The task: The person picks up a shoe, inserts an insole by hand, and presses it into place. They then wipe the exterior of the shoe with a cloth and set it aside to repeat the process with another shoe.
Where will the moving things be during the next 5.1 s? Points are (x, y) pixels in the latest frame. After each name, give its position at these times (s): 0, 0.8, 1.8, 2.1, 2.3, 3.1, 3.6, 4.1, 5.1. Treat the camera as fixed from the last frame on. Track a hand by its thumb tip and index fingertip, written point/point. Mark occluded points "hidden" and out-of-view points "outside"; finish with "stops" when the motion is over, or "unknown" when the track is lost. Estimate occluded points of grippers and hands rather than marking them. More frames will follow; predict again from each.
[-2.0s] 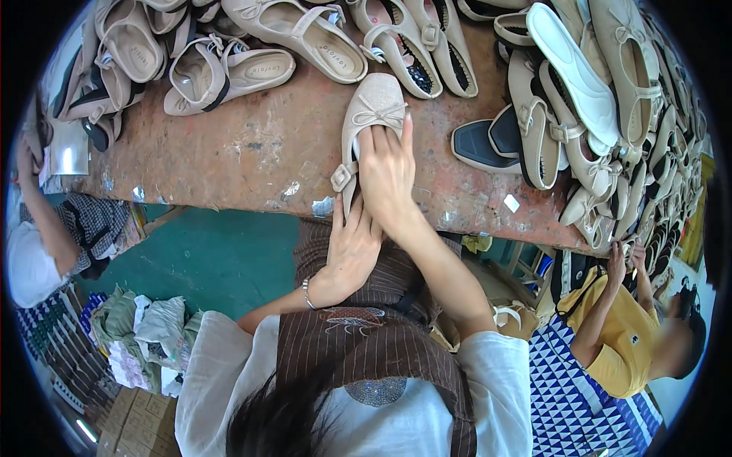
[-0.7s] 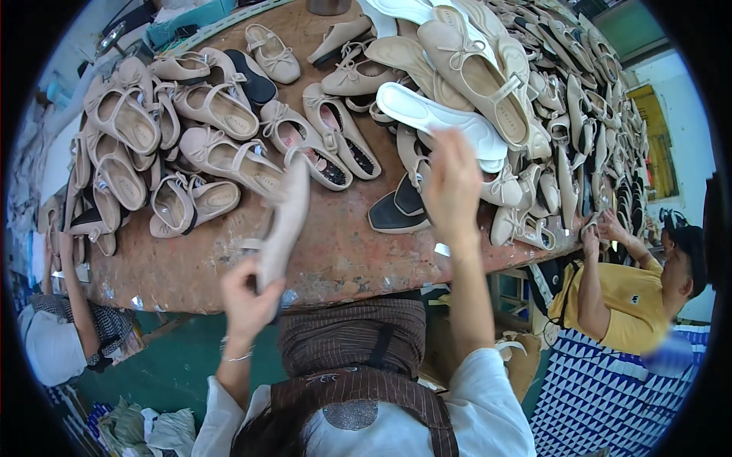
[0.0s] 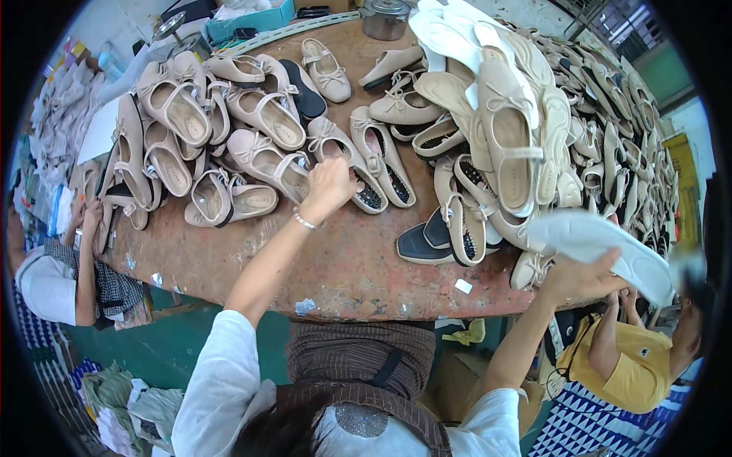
beige bow shoe with strap: (347, 166) (322, 275) (315, 271) (320, 274) (320, 277) (351, 250) (352, 246) (356, 245) (188, 113)
beige insole with white underside: (600, 251) (383, 283) (324, 278) (329, 278) (330, 281) (354, 279) (356, 255) hidden hidden
pair of beige bow shoes: (509, 131) (509, 131) (509, 131) (509, 131) (509, 131) (509, 131) (509, 131) (509, 131) (343, 47)
left hand: (353, 181)/(342, 170) (286, 284)/(262, 272) (295, 276)/(275, 260) (284, 269)/(277, 262) (274, 266)/(274, 262) (364, 324)/(364, 296) (359, 317)/(359, 293) (367, 319)/(360, 292) (169, 178)/(156, 145)
right hand: (608, 245)/(619, 235) (374, 292)/(365, 273) (317, 284)/(308, 272) (315, 293)/(299, 276) (319, 296)/(300, 279) (353, 283)/(350, 270) (354, 253)/(356, 237) (359, 244)/(363, 235) (355, 74)/(353, 53)

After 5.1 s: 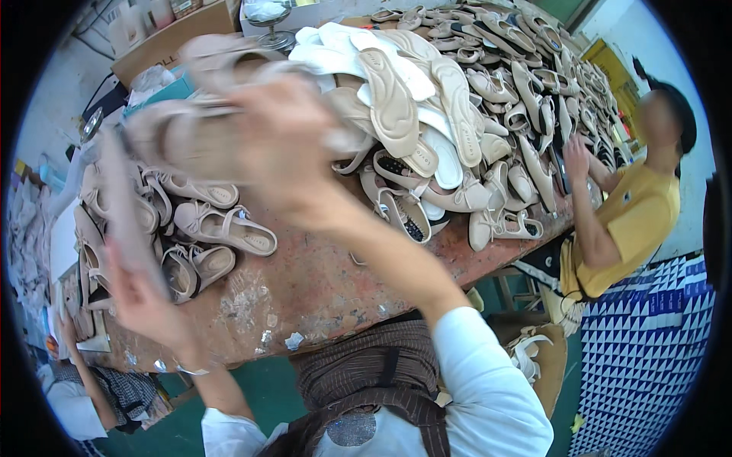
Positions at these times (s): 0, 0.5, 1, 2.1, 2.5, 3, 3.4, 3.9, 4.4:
beige bow shoe with strap: (132, 206) (94, 185) (94, 218) hidden hidden hidden hidden hidden hidden
pair of beige bow shoes: (229, 109) (119, 178) (133, 155) hidden hidden hidden hidden hidden hidden
beige bow shoe with strap: (310, 184) (310, 184) (310, 184) (298, 309) stops
beige insole with white underside: (395, 109) (395, 109) (392, 91) (333, 267) (338, 304) (311, 315) (298, 315) stops
left hand: (135, 267)/(115, 242) (132, 178)/(118, 157) (161, 174)/(148, 175) (272, 313)/(261, 300) (284, 324)/(276, 313) (270, 327)/(241, 319) (268, 326)/(249, 317) (252, 318)/(252, 317) (245, 319)/(244, 318)
right hand: (246, 126)/(238, 110) (364, 125)/(360, 116) (383, 94)/(401, 82) (345, 279)/(337, 247) (336, 317)/(320, 307) (305, 325)/(296, 319) (285, 322)/(277, 319) (294, 326)/(275, 320) (301, 327)/(287, 318)

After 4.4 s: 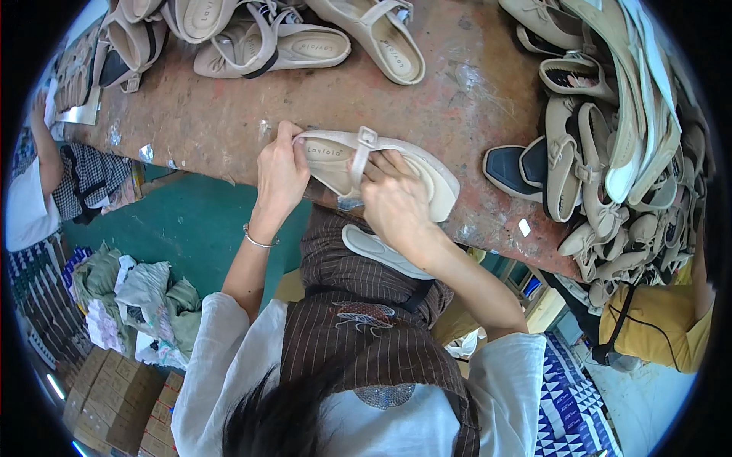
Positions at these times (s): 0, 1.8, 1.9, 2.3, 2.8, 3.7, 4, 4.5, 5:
beige bow shoe with strap: (375, 166) (416, 124) (417, 124) (373, 59) outside stops
beige insole with white underside: (387, 252) (387, 252) (387, 252) (397, 251) (409, 267) (452, 238) (495, 247) (521, 264) (473, 197)
beige bow shoe with strap: (562, 160) (562, 160) (562, 160) (562, 160) (562, 160) (400, 118) (404, 128) (404, 128) (388, 131)
beige bow shoe with strap: (596, 169) (596, 169) (596, 169) (596, 169) (596, 169) (408, 185) (404, 177) (562, 63) (516, 77)
left hand: (298, 137)/(299, 135) (397, 210)/(403, 181) (398, 209)/(404, 179) (279, 129)/(280, 106) (543, 181)/(533, 116) (362, 167)/(401, 163) (382, 184)/(388, 179) (576, 73)/(565, 50) (352, 170)/(356, 165)
right hand: (367, 189)/(357, 167) (413, 125)/(417, 127) (413, 123)/(416, 126) (400, 262)/(396, 247) (417, 270)/(426, 255) (491, 225)/(445, 207) (536, 242)/(515, 208) (559, 272)/(548, 235) (475, 224)/(487, 195)

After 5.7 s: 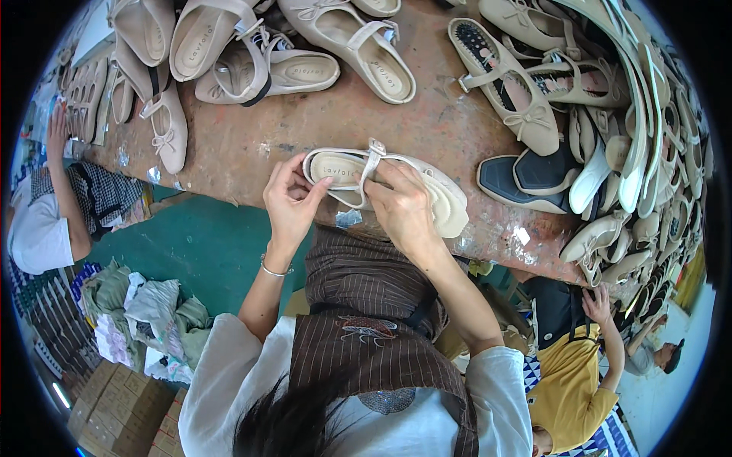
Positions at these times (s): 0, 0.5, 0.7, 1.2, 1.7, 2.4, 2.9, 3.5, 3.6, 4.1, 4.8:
beige insole with white underside: (389, 189) (387, 190) (392, 191) (413, 155) (417, 177) (414, 152) hidden hidden hidden hidden hidden
beige bow shoe with strap: (383, 179) (382, 181) (382, 183) (413, 158) (419, 152) (411, 139) (400, 135) (304, 67) outside hidden hidden
left hand: (328, 180)/(310, 156) (328, 164)/(319, 156) (318, 159)/(318, 156) (353, 201)/(346, 204) (408, 246)/(417, 217) (394, 227)/(397, 203) (393, 236)/(398, 201) (232, 105)/(228, 69) (149, 54)/(144, 22) unknown
right hand: (369, 196)/(365, 185) (366, 194)/(356, 180) (366, 207)/(333, 182) (450, 149)/(461, 128) (412, 188)/(414, 148) (396, 184)/(414, 147) (396, 137)/(401, 135) (582, 247)/(585, 234) (567, 266)/(569, 256) (571, 288)/(573, 281) (659, 261)/(661, 258)

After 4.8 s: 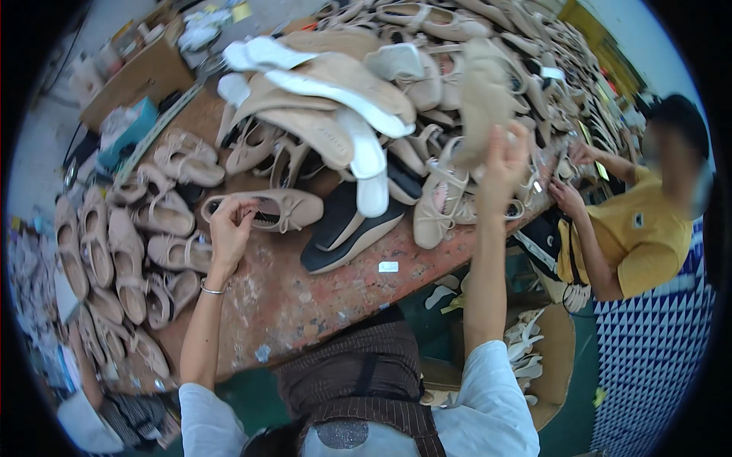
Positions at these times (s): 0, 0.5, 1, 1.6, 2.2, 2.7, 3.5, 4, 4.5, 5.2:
beige bow shoe with strap: (263, 210) (254, 311) (263, 317) (262, 318) (264, 316) (262, 315) (273, 317) (274, 292) (276, 281) (280, 280)
beige insole with white underside: (485, 103) (218, 331) (226, 318) (237, 314) (239, 319) (227, 323) (247, 321) (247, 299) (248, 299) hidden
left hand: (250, 213)/(255, 201) (248, 345)/(226, 322) (257, 350)/(256, 342) (250, 340)/(223, 331) (251, 338)/(227, 328) (243, 331)/(230, 329) (231, 329)/(231, 330) (264, 342)/(261, 348) (316, 341)/(303, 322) (315, 342)/(308, 324)
right hand: (495, 130)/(498, 124) (374, 291)/(383, 270) (323, 273)/(309, 272) (282, 322)/(266, 318) (268, 329)/(251, 330) (266, 325)/(251, 327) (265, 343)/(248, 337) (271, 272)/(252, 246) (280, 302)/(266, 281) (274, 291)/(271, 280)

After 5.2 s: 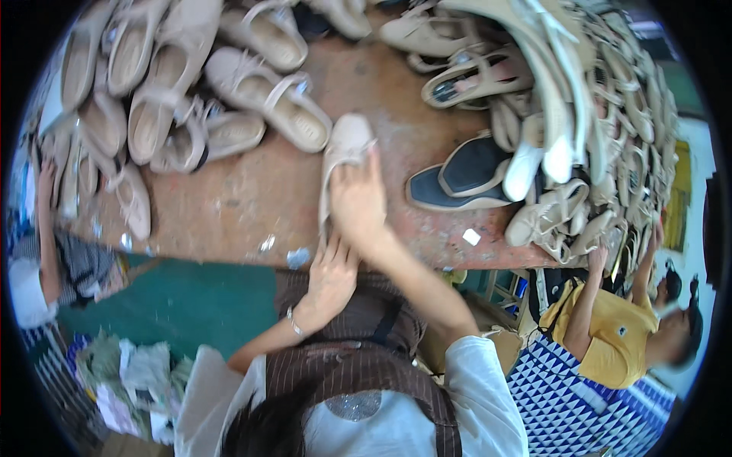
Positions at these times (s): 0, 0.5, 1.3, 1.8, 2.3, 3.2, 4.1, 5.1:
beige bow shoe with strap: (347, 177) (342, 164) (97, 113) stops
beige bow shoe with strap: (478, 78) (478, 78) (464, 80) (340, 198) (341, 202) (336, 208) (309, 223) (304, 221)
beige insole with white underside: hidden (594, 96) (594, 96) (594, 96) (551, 87) (536, 251) (338, 240) (311, 227)
left hand: (351, 264)/(353, 242) (345, 233)/(344, 211) (451, 105)/(450, 86) (295, 237)/(305, 229) (328, 233)/(317, 223) (291, 238)/(284, 230) (269, 231)/(245, 206) (259, 210)/(258, 206)
right hand: (344, 191)/(346, 176) (363, 204)/(345, 185) (506, 88)/(533, 85) (476, 108)/(505, 72) (547, 120)/(560, 108) (523, 272)/(521, 228) (339, 246)/(323, 232) (304, 242)/(275, 228)

